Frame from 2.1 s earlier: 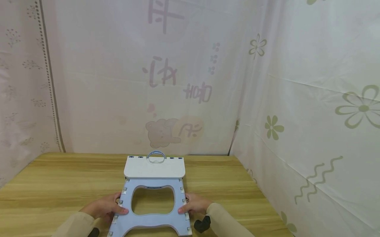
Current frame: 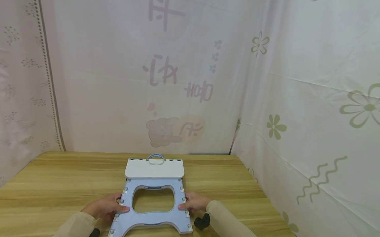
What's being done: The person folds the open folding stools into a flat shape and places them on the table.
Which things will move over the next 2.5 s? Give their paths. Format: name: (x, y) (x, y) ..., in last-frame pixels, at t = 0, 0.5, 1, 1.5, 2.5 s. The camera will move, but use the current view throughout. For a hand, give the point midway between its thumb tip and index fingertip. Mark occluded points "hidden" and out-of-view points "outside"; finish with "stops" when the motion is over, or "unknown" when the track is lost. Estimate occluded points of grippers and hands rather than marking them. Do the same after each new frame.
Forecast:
left hand: (135, 204) (136, 205) (136, 204) (135, 208) (132, 212)

